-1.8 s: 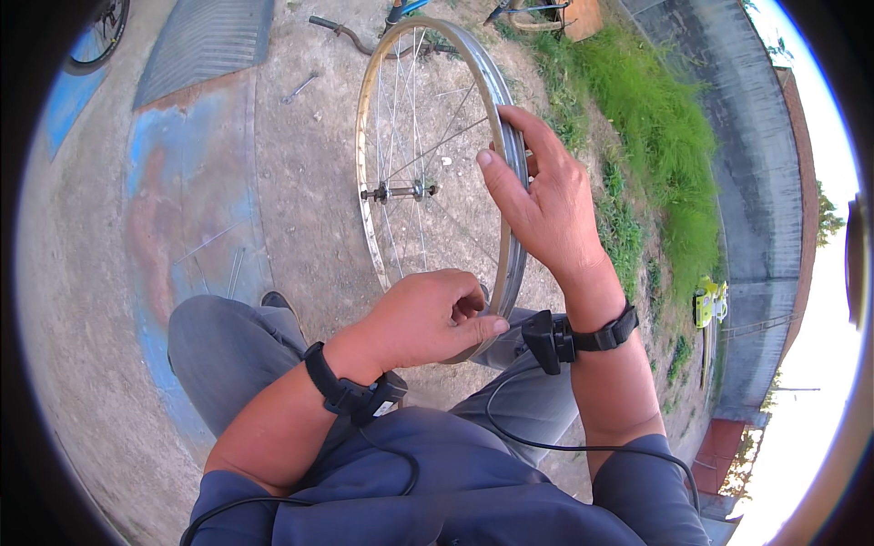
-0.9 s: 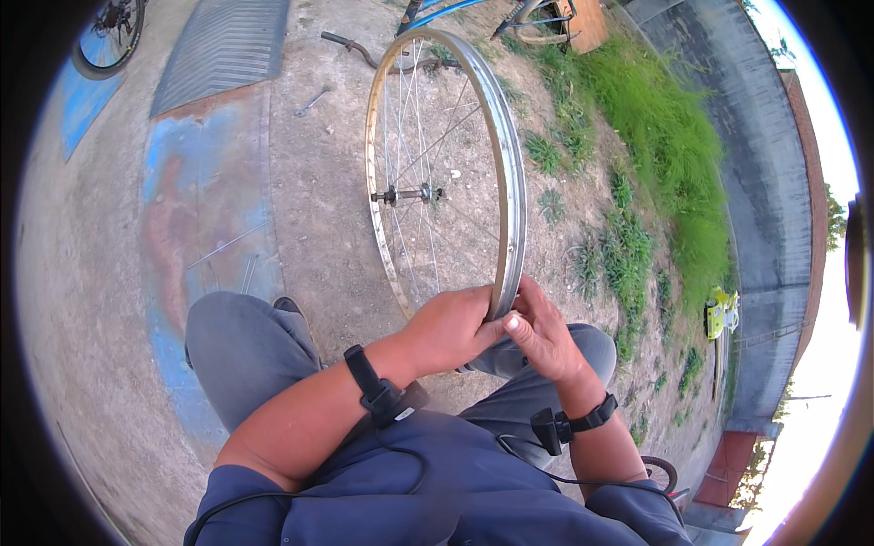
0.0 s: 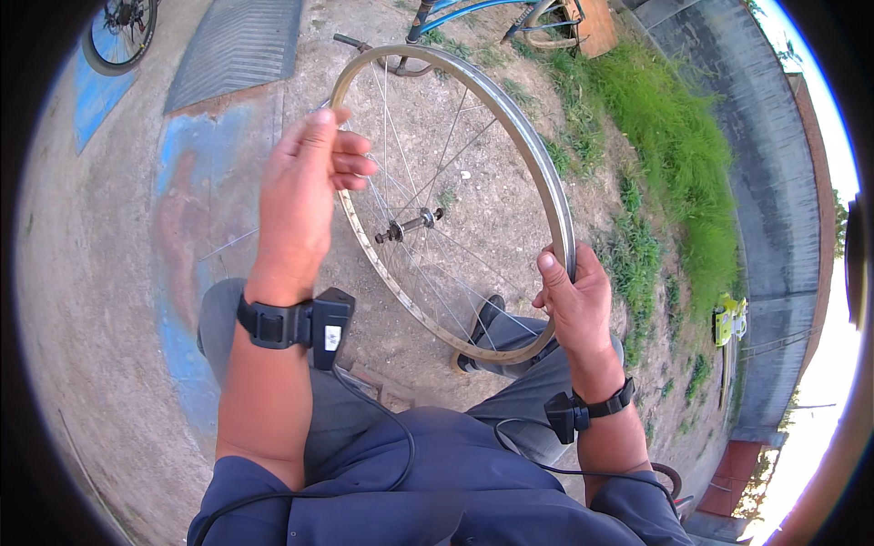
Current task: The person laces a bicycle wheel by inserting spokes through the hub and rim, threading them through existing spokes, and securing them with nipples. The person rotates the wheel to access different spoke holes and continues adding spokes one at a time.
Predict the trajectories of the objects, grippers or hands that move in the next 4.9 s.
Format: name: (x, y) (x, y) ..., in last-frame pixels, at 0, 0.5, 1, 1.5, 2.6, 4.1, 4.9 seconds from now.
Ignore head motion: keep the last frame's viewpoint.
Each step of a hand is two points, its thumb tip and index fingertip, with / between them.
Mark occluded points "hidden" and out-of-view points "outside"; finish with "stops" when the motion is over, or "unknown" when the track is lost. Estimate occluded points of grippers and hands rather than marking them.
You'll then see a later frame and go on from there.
partly laced bicycle wheel: (444, 209) (440, 200) (444, 185) (464, 189) (444, 179) (451, 216) (459, 230)
bunch of metal spokes: (256, 269) (256, 269) (256, 269) (256, 269) (230, 253) (238, 158) (348, 208)
left hand: (324, 111)/(350, 117) (187, 198)/(190, 198) (221, 275)/(217, 269) (241, 291)/(236, 289) (225, 260)/(220, 259) (230, 127)/(238, 112) (347, 192)/(346, 189)
right hand: (537, 253)/(542, 257) (548, 226)/(545, 232) (578, 192)/(574, 194) (620, 183)/(610, 180) (579, 172)/(573, 172) (555, 222)/(557, 208) (548, 266)/(539, 248)

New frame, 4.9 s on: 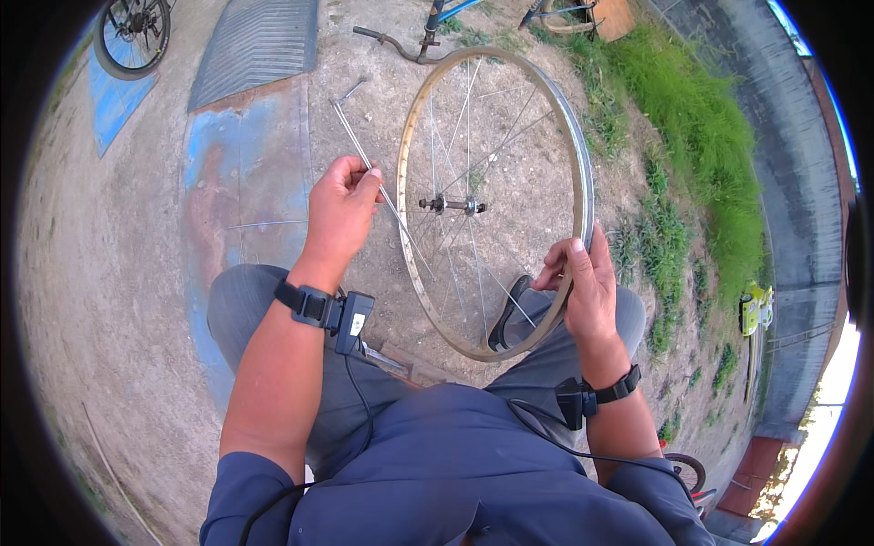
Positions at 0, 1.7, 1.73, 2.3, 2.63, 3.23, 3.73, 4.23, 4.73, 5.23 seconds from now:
partly laced bicycle wheel: (488, 205) (462, 215) (462, 215) (439, 214) (431, 214) (444, 214) (457, 213) stops
bunch of metal spokes: (380, 184) (398, 193) (399, 193) (405, 186) (412, 183) (453, 186) (466, 195) (474, 198) (479, 206) (478, 206)
left hand: (378, 171)/(376, 169) (367, 152)/(376, 157) (369, 152)/(377, 158) (390, 158)/(395, 165) (401, 161)/(409, 162) (428, 155)/(431, 159) (451, 164)/(451, 171) (451, 159)/(455, 166) (452, 163)/(455, 167) (425, 145)/(431, 143)
right hand: (575, 237)/(566, 221) (524, 249)/(485, 257) (515, 251)/(483, 257) (458, 285)/(450, 280) (466, 285)/(457, 278) (520, 275)/(510, 276) (495, 258)/(490, 242) (507, 249)/(497, 243) (507, 257)/(504, 245) (506, 254)/(507, 248)

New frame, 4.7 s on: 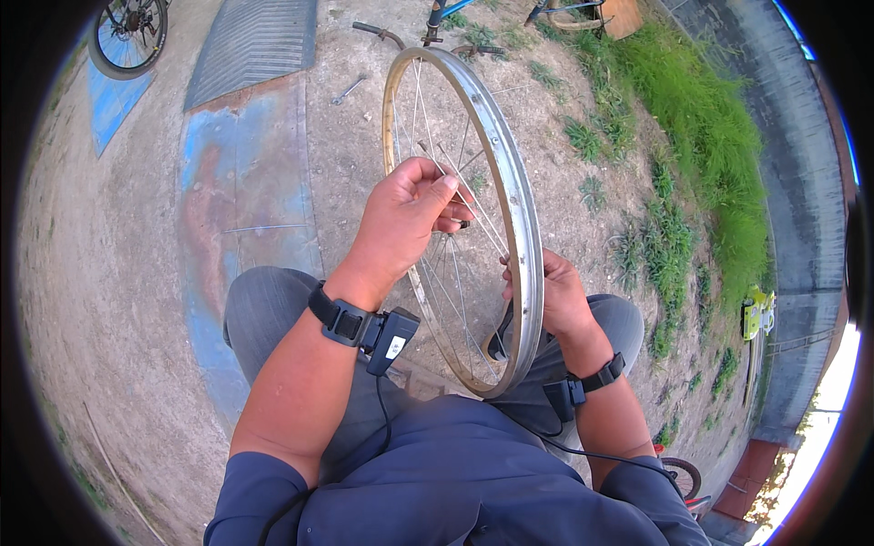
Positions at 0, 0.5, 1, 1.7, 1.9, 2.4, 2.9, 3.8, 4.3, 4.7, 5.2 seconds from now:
partly laced bicycle wheel: (462, 224) (458, 225) (461, 224) (468, 224) (471, 223) (480, 218) (483, 194) (468, 187) (421, 198) (427, 192) (430, 187)
bunch of metal spokes: (479, 218) (478, 220) (499, 237) (622, 224) (628, 179) (567, 156) (611, 107) (581, 123) (451, 197) (428, 206) (432, 204)
left hand: (450, 176)/(454, 180) (421, 157)/(428, 153) (429, 159)/(440, 159) (459, 180)/(465, 180) (464, 180)/(468, 179) (487, 196)/(485, 167) (457, 256)/(455, 240) (432, 151)/(438, 131) (303, 174)/(335, 131) (279, 176)/(303, 155) (272, 170)/(290, 150)
right hand: (508, 273)/(505, 259) (507, 270)/(508, 263) (536, 285)/(535, 284) (625, 266)/(615, 268) (616, 250)/(600, 244) (578, 230)/(559, 230) (609, 135)/(596, 138) (586, 164)/(579, 164) (519, 240)/(520, 230) (511, 243)/(518, 230) (509, 240)/(517, 226)

